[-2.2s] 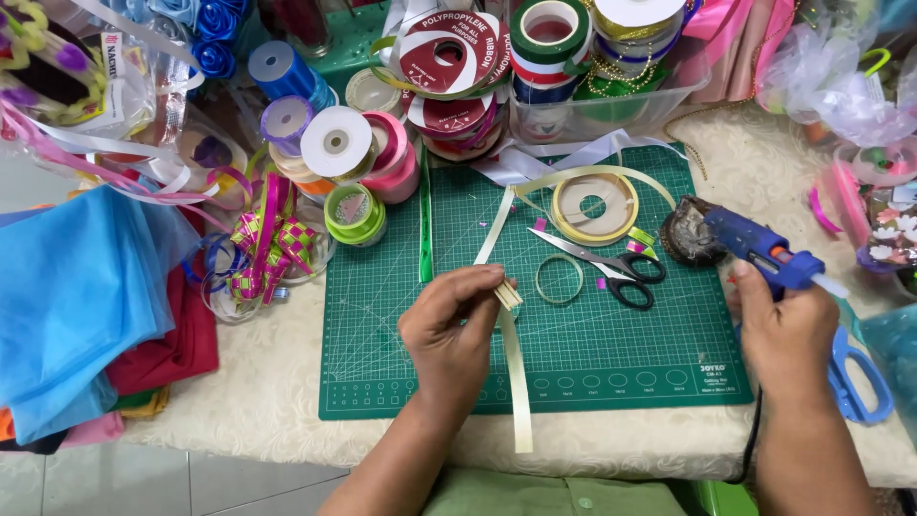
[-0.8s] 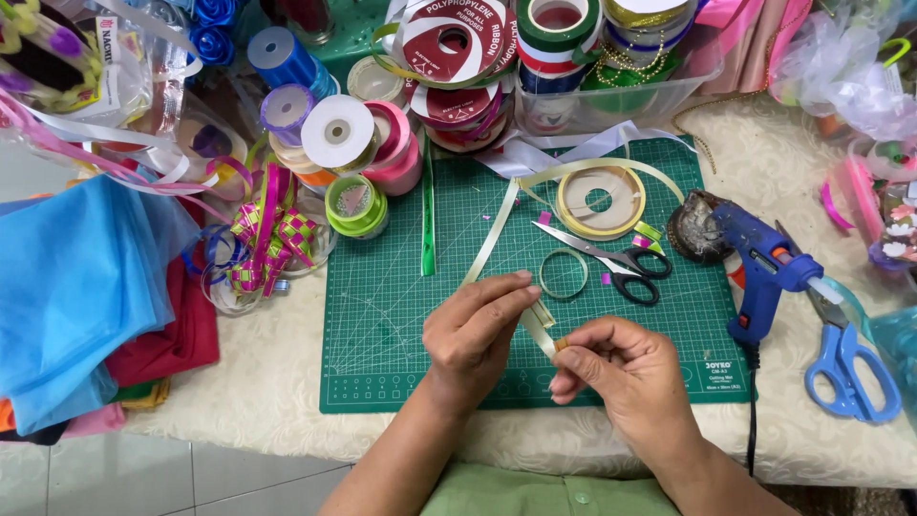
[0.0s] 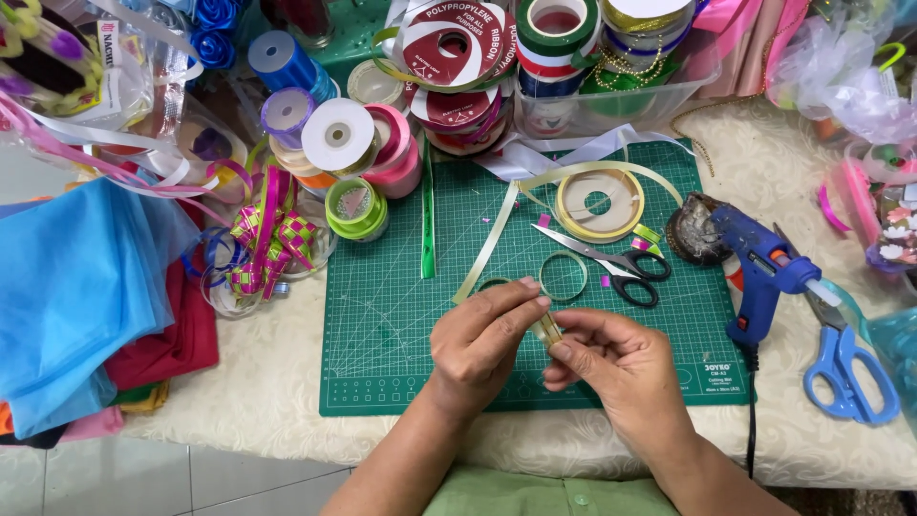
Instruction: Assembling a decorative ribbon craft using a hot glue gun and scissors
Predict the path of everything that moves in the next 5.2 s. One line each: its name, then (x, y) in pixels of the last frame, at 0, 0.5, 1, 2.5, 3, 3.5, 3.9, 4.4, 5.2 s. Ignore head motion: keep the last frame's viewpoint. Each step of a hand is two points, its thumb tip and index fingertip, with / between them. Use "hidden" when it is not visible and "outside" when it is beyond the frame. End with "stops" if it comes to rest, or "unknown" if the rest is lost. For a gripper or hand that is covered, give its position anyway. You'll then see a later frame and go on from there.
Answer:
gold ribbon strip: (547, 330) (549, 330) (551, 331) (542, 314) (539, 314) (443, 235) (484, 259) (478, 255) (483, 249)
gold ribbon strip: (487, 244) (487, 244) (487, 244) (487, 244) (487, 244) (487, 244) (487, 244) (488, 241) (608, 394)
gold ribbon loop: (563, 275) (563, 275) (563, 275) (563, 275) (563, 275) (560, 276) (549, 298) stops
left hand: (532, 311)/(544, 301) (537, 315)/(547, 303) (545, 318)/(553, 306) (549, 322)/(509, 249) (548, 328)/(506, 253) (468, 269)/(468, 223) (453, 270)/(472, 234) (476, 279)/(485, 266) (521, 299)/(535, 285)
right hand: (557, 347)/(551, 316) (557, 344)/(548, 327) (561, 336)/(551, 337) (558, 342)/(554, 343) (562, 341)/(555, 335) (580, 310)/(570, 292) (570, 301)/(553, 285) (501, 233)/(486, 204) (621, 325)/(583, 265)

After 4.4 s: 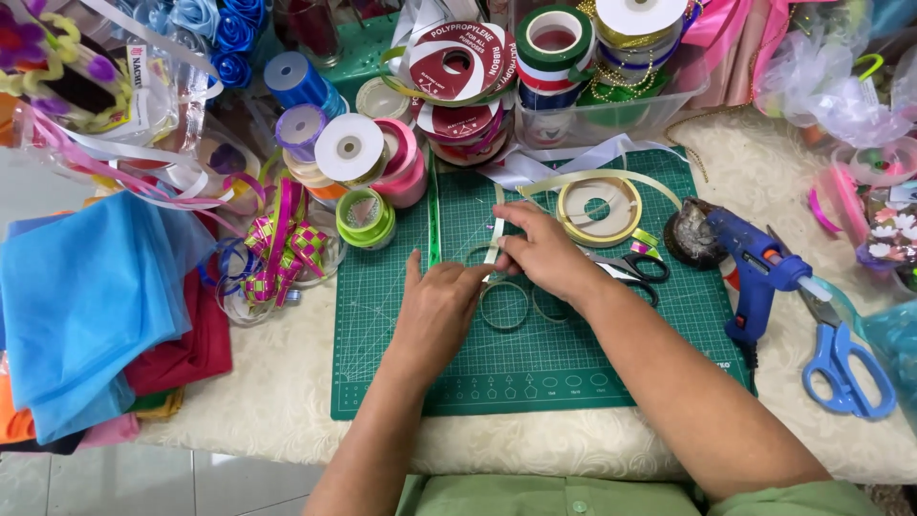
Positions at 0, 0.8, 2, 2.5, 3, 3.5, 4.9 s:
blue hot glue gun: (751, 258) (751, 258) (774, 242) (818, 232) (682, 306) (645, 341) (648, 345)
gold ribbon strip: (496, 241) (572, 325) (536, 310) (510, 291) (525, 296) (531, 292) (537, 295)
left hand: (482, 283)/(490, 270) (527, 297)/(540, 284) (529, 325)/(533, 323) (510, 310)/(508, 282) (523, 311)/(519, 274) (529, 317)/(525, 278) (535, 318)/(535, 288)
right hand: (505, 238)/(490, 211) (622, 319)/(585, 264) (754, 295)/(792, 296) (790, 278)/(817, 265) (652, 360)/(642, 336) (625, 364)/(613, 358) (624, 369)/(620, 373)

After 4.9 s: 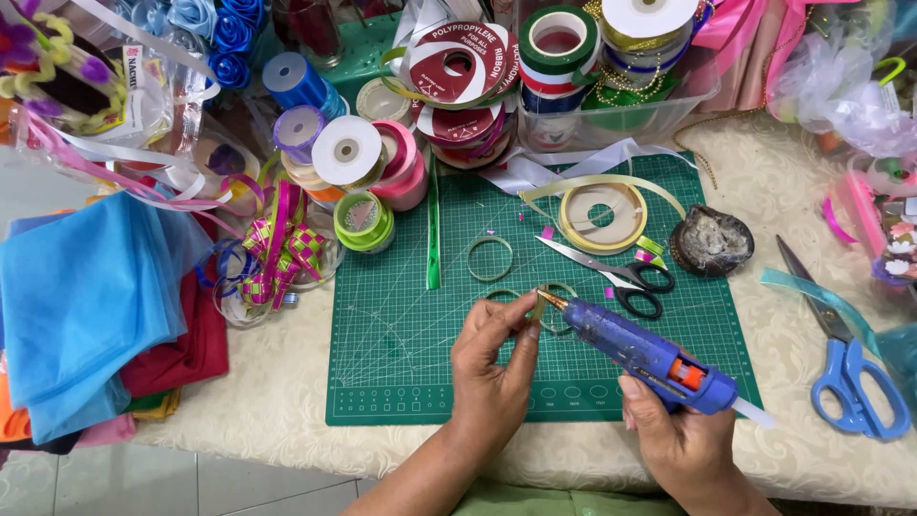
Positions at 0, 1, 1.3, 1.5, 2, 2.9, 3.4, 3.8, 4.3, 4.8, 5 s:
blue hot glue gun: (652, 358) (772, 272) stops
gold ribbon strip: (534, 310) (512, 304) (492, 282) (512, 284) (520, 260) (524, 265) (532, 271) stops
left hand: (536, 328)/(536, 298) (510, 304)/(512, 295) (489, 286)/(487, 276) (505, 285)/(501, 276) (512, 245)/(529, 246) (506, 242)/(505, 257) (519, 255)/(521, 264) (520, 256)/(524, 265) stops
right hand: (626, 382)/(623, 386) (743, 293)/(786, 259) (780, 356)/(808, 332) (566, 359)/(537, 338) (609, 255)/(598, 243) (554, 261)/(552, 263) (546, 271)/(548, 275) (544, 272)/(546, 277) (538, 278)/(542, 280) stops

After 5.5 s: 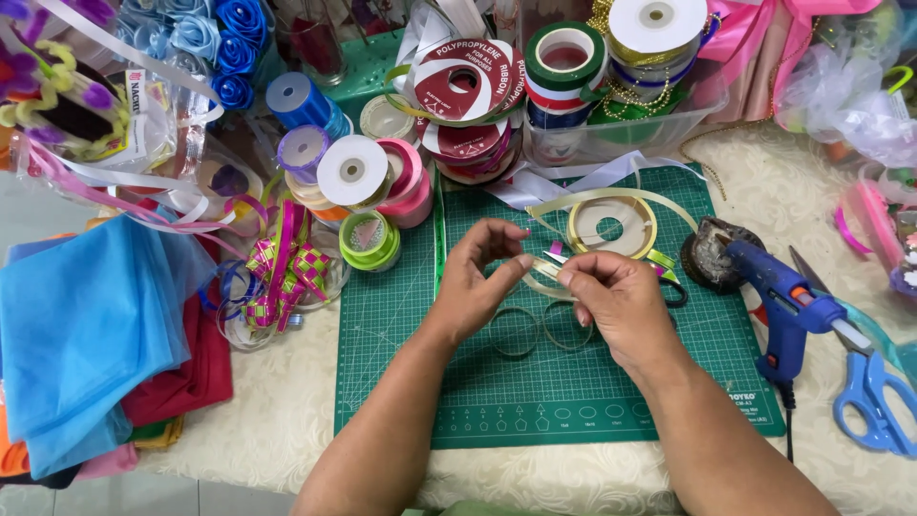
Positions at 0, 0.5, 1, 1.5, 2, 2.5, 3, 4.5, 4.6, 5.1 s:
gold ribbon strip: (547, 275) (545, 248) (541, 247) (542, 248) (561, 240) (547, 250) (552, 251) (538, 254) (541, 258) (559, 253)
left hand: (532, 263)/(529, 242) (555, 267)/(552, 259) (545, 263)/(542, 264) (540, 261)/(538, 263) (522, 240)/(523, 230) (538, 255)/(529, 230) (549, 263)/(544, 242) (536, 263)/(528, 226) (538, 266)/(530, 224) (535, 265)/(536, 222)
right hand: (560, 277)/(558, 274) (559, 255)/(555, 252) (557, 256)/(554, 249) (572, 247)/(561, 246) (577, 255)/(570, 252) (566, 252)/(560, 251) (559, 248)/(559, 244) (559, 250)/(553, 241) (556, 253)/(554, 242) (559, 252)/(558, 253)

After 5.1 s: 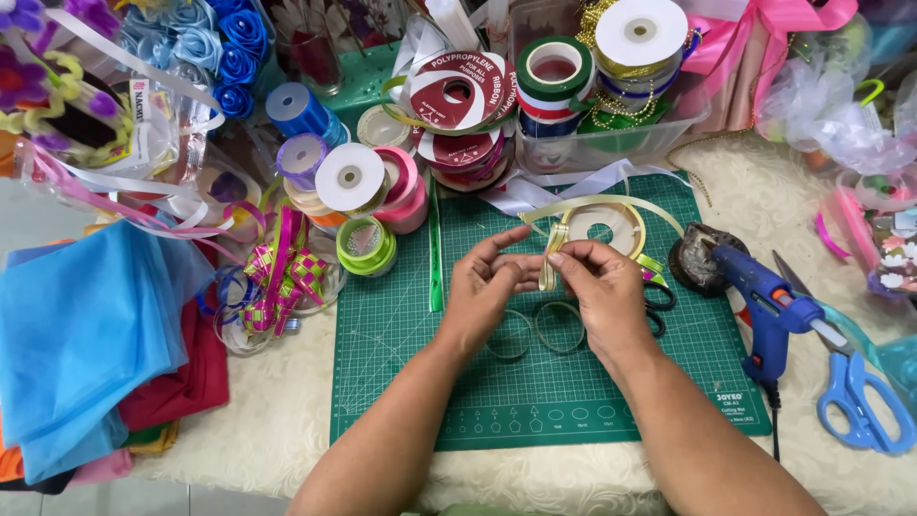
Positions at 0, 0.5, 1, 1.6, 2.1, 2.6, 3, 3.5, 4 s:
blue hot glue gun: (768, 300) (768, 300) (768, 300) (768, 300) (758, 297) (732, 346) (642, 351) (637, 356) (626, 360)
gold ribbon strip: (552, 258) (553, 248) (547, 255) (540, 264) (510, 254) (531, 275) (544, 284) stops
left hand: (528, 270)/(529, 228) (549, 271)/(530, 228) (539, 269)/(521, 232) (536, 277)/(525, 235) (510, 270)/(508, 220) (527, 287)/(522, 230) (539, 296)/(535, 238) (539, 290)/(523, 230) (540, 290)/(525, 229)
right hand: (551, 257)/(551, 258) (549, 255)/(549, 256) (558, 255)/(557, 250) (684, 296)/(673, 304) (762, 365)/(790, 332) (722, 372)/(703, 374) (638, 379)/(646, 359) (629, 380)/(639, 358) (618, 382)/(635, 358)

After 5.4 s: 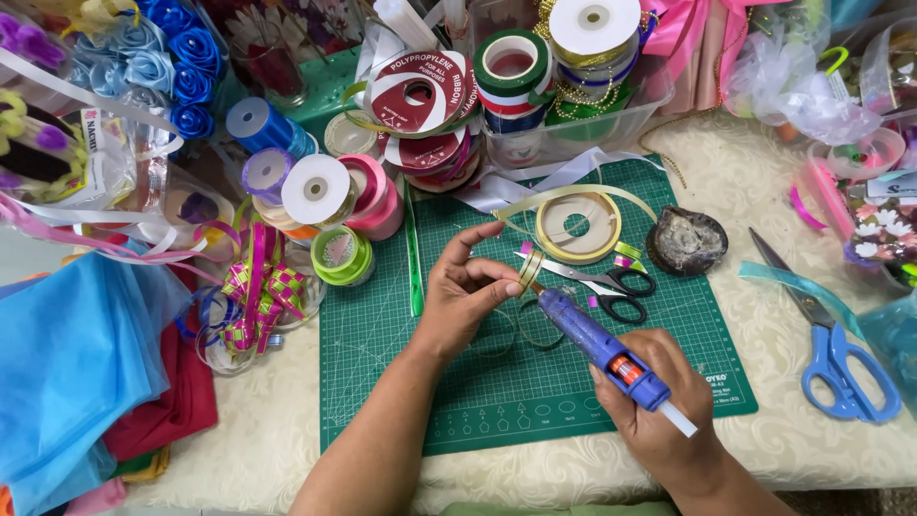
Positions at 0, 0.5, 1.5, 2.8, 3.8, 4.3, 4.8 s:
blue hot glue gun: (603, 348) (603, 349) (645, 337) (751, 273) stops
gold ribbon strip: (529, 271) (529, 272) (518, 268) (527, 255) (525, 268) (535, 268) (494, 254)
left hand: (518, 284)/(501, 225) (519, 287)/(502, 225) (512, 284)/(497, 225) (522, 273)/(492, 215) (521, 277)/(493, 219) (527, 276)/(501, 221) (492, 259)/(477, 222)
right hand: (595, 373)/(614, 350) (597, 373)/(615, 352) (637, 357)/(658, 336) (528, 273)/(530, 258) (529, 270)/(528, 276) (532, 264)/(532, 268) (547, 288)/(545, 276)

